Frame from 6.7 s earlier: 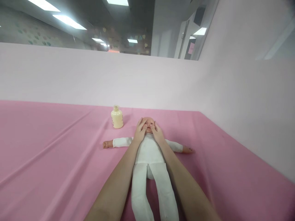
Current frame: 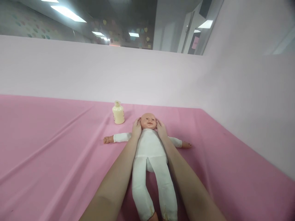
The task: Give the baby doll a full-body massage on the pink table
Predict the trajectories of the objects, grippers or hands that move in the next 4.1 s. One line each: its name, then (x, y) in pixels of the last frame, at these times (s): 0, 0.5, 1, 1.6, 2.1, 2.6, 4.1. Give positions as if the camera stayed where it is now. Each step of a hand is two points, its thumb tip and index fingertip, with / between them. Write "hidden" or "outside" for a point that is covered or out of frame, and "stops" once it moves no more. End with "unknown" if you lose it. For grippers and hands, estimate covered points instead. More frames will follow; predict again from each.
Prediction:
left hand: (141, 119)/(142, 117) (141, 119)/(141, 118) (140, 119)/(141, 118) (144, 120)/(142, 117) (139, 121)/(141, 119) (148, 122)/(142, 117) (148, 125)/(141, 117)
right hand: (156, 121)/(154, 119) (156, 120)/(154, 118) (157, 120)/(154, 118) (155, 120)/(153, 118) (156, 121)/(154, 118) (152, 121)/(153, 118) (151, 125)/(155, 118)

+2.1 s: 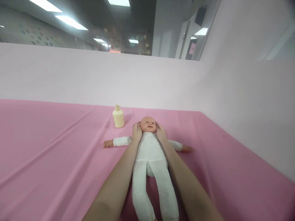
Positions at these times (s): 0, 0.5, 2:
left hand: (139, 124)/(140, 122) (148, 126)/(142, 120) (148, 128)/(140, 120)
right hand: (156, 124)/(154, 122) (152, 125)/(153, 121) (151, 128)/(154, 121)

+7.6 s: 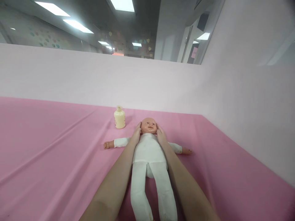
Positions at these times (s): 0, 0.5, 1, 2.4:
right hand: (156, 130)/(155, 123) (153, 132)/(155, 123) (156, 128)/(156, 123) (147, 134)/(143, 124)

